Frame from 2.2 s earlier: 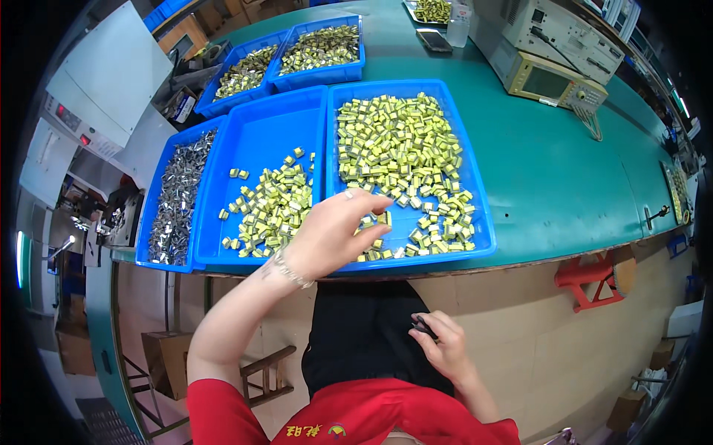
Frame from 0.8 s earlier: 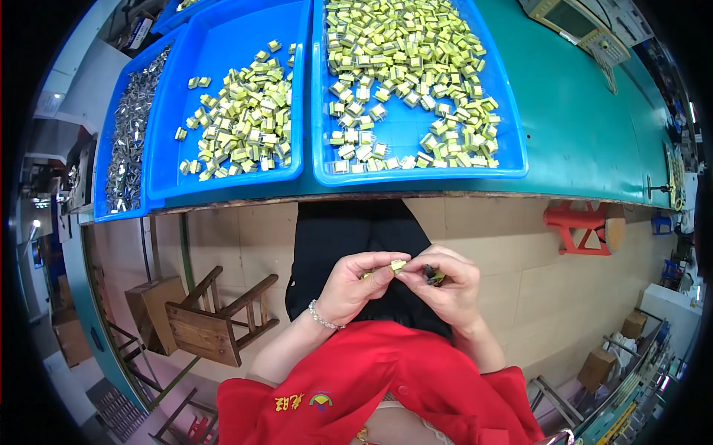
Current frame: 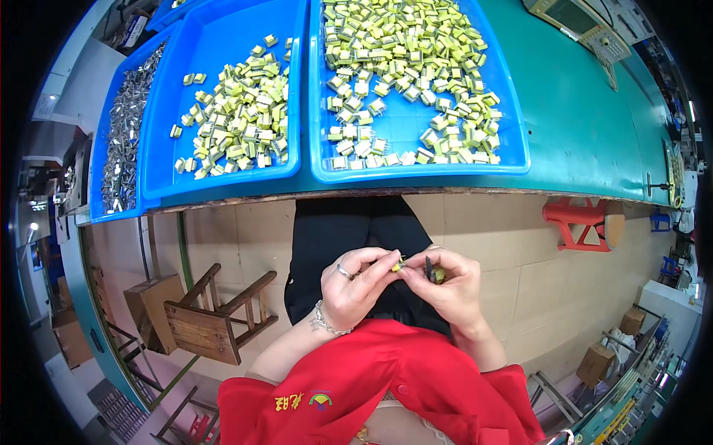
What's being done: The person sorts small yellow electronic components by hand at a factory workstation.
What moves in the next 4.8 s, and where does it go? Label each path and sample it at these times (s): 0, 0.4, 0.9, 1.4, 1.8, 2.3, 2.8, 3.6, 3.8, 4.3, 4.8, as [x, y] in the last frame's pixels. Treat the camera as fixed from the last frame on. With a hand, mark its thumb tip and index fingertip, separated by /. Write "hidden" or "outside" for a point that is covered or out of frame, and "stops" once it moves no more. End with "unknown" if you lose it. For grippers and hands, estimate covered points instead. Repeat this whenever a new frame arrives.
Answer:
small black pliers with yellow grips: [432, 271] [431, 272] [429, 270] [433, 266] [409, 262] [412, 259] [411, 264] [429, 250] [431, 248] [431, 254] [421, 260]
small yellow transformer component: hidden hidden [360, 283] [359, 273] [358, 266] [355, 268] [360, 271] hidden hidden hidden hidden
small yellow transformer component: [397, 266] [397, 265] [399, 268] [389, 258] [385, 252] [388, 255] [393, 257] hidden hidden hidden hidden
small yellow transformer component: hidden hidden hidden hidden hidden hidden hidden hidden hidden [380, 190] [384, 251]
left hand: [394, 272]/[397, 252] [389, 270]/[396, 254] [388, 270]/[399, 257] [387, 267]/[391, 247] [381, 263]/[386, 239] [387, 266]/[390, 243] [393, 270]/[397, 248] [324, 88]/[325, 72] [373, 121]/[373, 107] [356, 180]/[381, 165] [376, 260]/[384, 234]
right hand: [404, 274]/[406, 265] [405, 271]/[408, 266] [405, 272]/[406, 269] [411, 266]/[412, 257] [403, 273]/[409, 254] [411, 267]/[416, 253] [408, 272]/[415, 259] [417, 258]/[424, 241] [419, 256]/[426, 239] [417, 260]/[424, 244] [414, 263]/[420, 254]

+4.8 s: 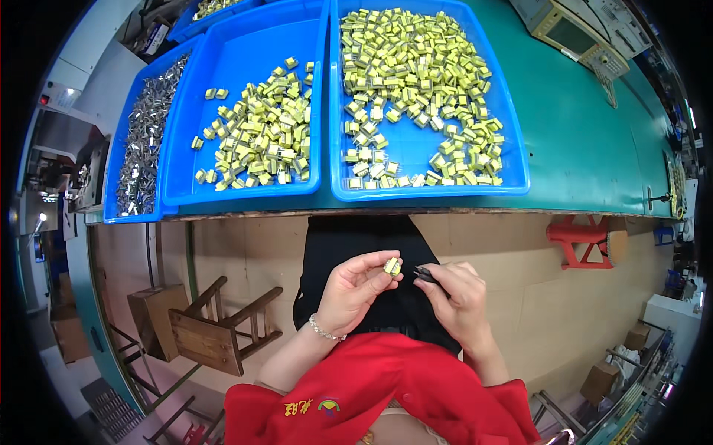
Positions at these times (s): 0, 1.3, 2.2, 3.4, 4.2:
small yellow transformer component: [392, 267] [403, 278] hidden hidden hidden
left hand: [384, 276]/[393, 252] [397, 286]/[408, 265] [354, 150]/[376, 143] [398, 286]/[407, 261] [400, 284]/[409, 262]

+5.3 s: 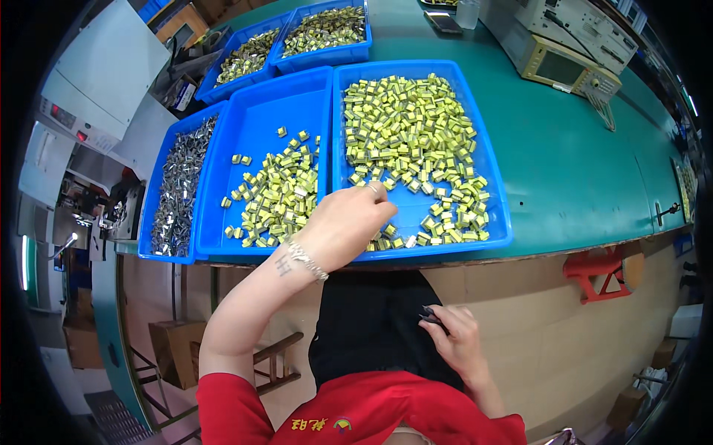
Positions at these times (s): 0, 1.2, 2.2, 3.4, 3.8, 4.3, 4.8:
small black pliers with yellow grips: [431, 317] [416, 326] [418, 327] [431, 318] [418, 325] [421, 325] [436, 323]
small yellow transformer component: hidden hidden hidden [393, 308] [402, 320] [410, 323] [395, 317]
left hand: [371, 225]/[381, 219] [391, 325]/[403, 310] [397, 331]/[405, 314] [383, 315]/[396, 293] [393, 324]/[402, 307] [403, 332]/[413, 315] [386, 320]/[395, 303]

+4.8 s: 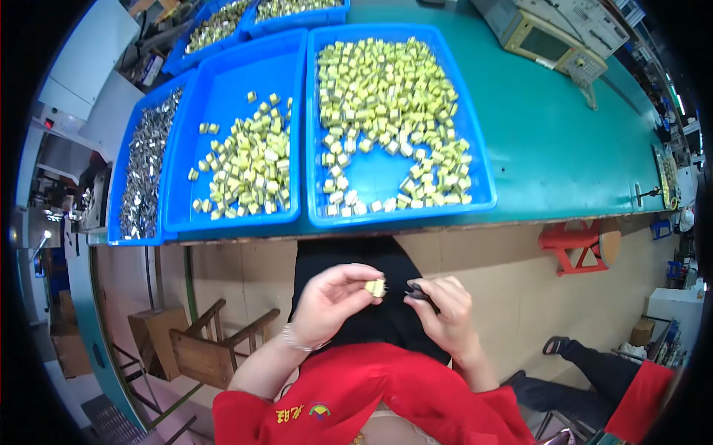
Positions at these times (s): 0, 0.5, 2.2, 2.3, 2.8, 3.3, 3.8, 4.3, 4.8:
small black pliers with yellow grips: [418, 293] [427, 285] [399, 297] [398, 297] [399, 298] [408, 291] [414, 288] [415, 284] [387, 296]
small yellow transformer component: hidden hidden hidden hidden hidden hidden hidden [344, 273] [365, 292]
left hand: [366, 291]/[374, 272] [403, 192]/[396, 178] [383, 306]/[381, 283] [383, 307]/[381, 283] [385, 308]/[384, 284] [262, 192]/[255, 163] [340, 182]/[344, 179] [328, 272]/[344, 255] [352, 292]/[366, 279]
right hand: [409, 298]/[414, 286] [415, 291]/[420, 277] [403, 305]/[402, 292] [402, 304]/[400, 291] [402, 306]/[401, 293] [404, 299]/[406, 286] [407, 296]/[410, 280] [407, 291]/[409, 277] [389, 304]/[390, 291]

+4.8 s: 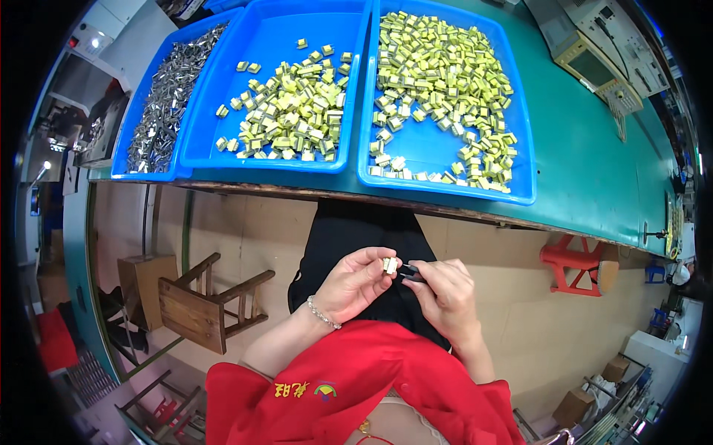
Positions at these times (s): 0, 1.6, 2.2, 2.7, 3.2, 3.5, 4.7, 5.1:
small black pliers with yellow grips: [411, 273] hidden [433, 267] [431, 273] [411, 271] [412, 273] stops
small yellow transformer component: [389, 265] [367, 147] [373, 221] [377, 266] hidden hidden hidden hidden
small yellow transformer component: hidden hidden [411, 144] [383, 253] [393, 262] [397, 264] [402, 272] [403, 270]
left hand: [376, 262]/[391, 251] [397, 167]/[409, 153] [405, 154]/[412, 145] [370, 237]/[402, 242] [375, 251]/[401, 252] [380, 252]/[405, 257] [395, 269]/[406, 263] [396, 267]/[406, 261]

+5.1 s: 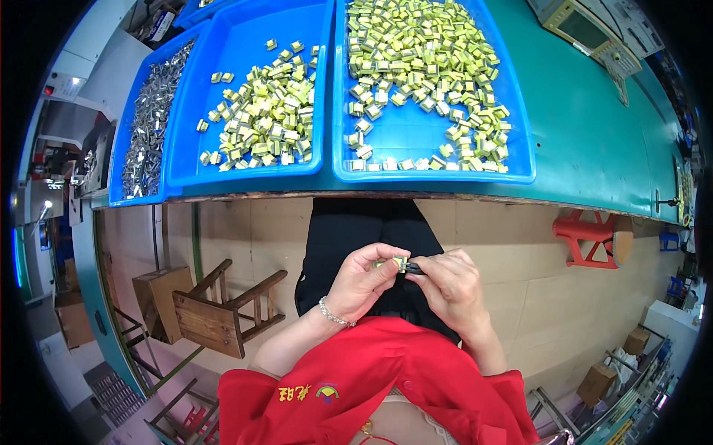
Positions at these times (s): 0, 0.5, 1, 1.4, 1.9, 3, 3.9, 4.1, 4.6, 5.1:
small black pliers with yellow grips: [414, 268] [422, 258] [428, 256] [432, 257] [428, 255] [406, 265] [421, 260] [419, 258] [430, 254] [417, 266]
small yellow transformer component: [400, 264] [239, 118] hidden hidden hidden hidden hidden hidden hidden hidden
small yellow transformer component: hidden hidden hidden [392, 99] [366, 233] [386, 260] [321, 191] [361, 98] [376, 101] [344, 261]
small yellow transformer component: hidden hidden hidden hidden [400, 111] [400, 111] [400, 111] [401, 112] [406, 114] [370, 252]
left hand: [392, 261]/[404, 254] [227, 116]/[243, 107] [374, 113]/[382, 93] [382, 111]/[386, 96] [359, 240]/[371, 218] [386, 276]/[384, 251] [331, 201]/[334, 165] [399, 115]/[391, 101] [405, 129]/[394, 114] [373, 265]/[373, 230]
right hand: [412, 274]/[417, 265] [417, 268]/[421, 255] [421, 264]/[427, 251] [422, 265]/[430, 252] [418, 266]/[424, 250] [404, 274]/[410, 264] [412, 268]/[417, 252] [412, 267]/[417, 251] [421, 263]/[428, 248] [408, 273]/[413, 256]

